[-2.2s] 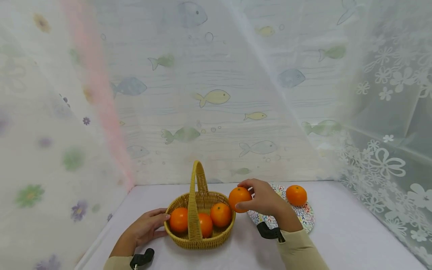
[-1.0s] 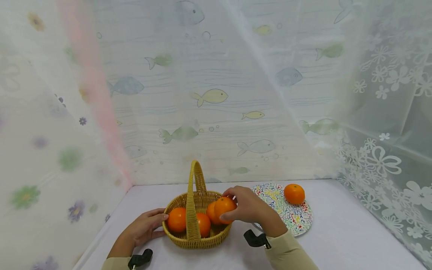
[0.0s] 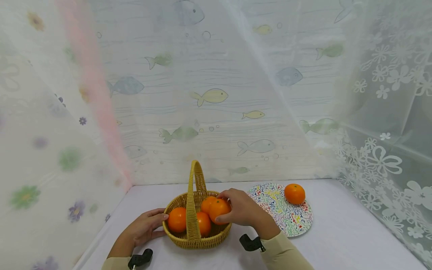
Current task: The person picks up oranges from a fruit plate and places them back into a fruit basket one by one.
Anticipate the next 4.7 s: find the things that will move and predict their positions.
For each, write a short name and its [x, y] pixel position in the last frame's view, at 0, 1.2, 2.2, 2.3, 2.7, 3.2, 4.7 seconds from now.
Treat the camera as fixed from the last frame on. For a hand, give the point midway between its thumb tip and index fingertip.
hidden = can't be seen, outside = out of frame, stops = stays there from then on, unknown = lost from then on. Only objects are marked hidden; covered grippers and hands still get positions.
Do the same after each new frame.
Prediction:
orange: [211, 207] [202, 206] stops
right hand: [214, 208] [213, 215] [214, 214] [214, 212] [218, 207] [232, 198] [282, 183]

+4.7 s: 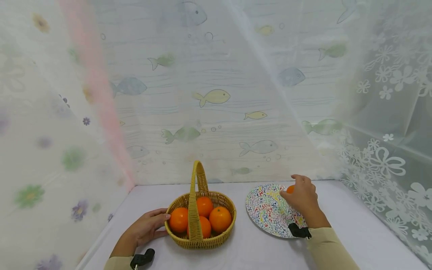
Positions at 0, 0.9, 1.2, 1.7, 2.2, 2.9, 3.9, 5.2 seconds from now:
orange: [296, 194] [296, 195] [296, 195] [293, 193] [285, 189] [259, 185] [228, 191] [218, 197]
right hand: [284, 184] [294, 190] [294, 192] [292, 190] [283, 186] [255, 182] [222, 189] [214, 193]

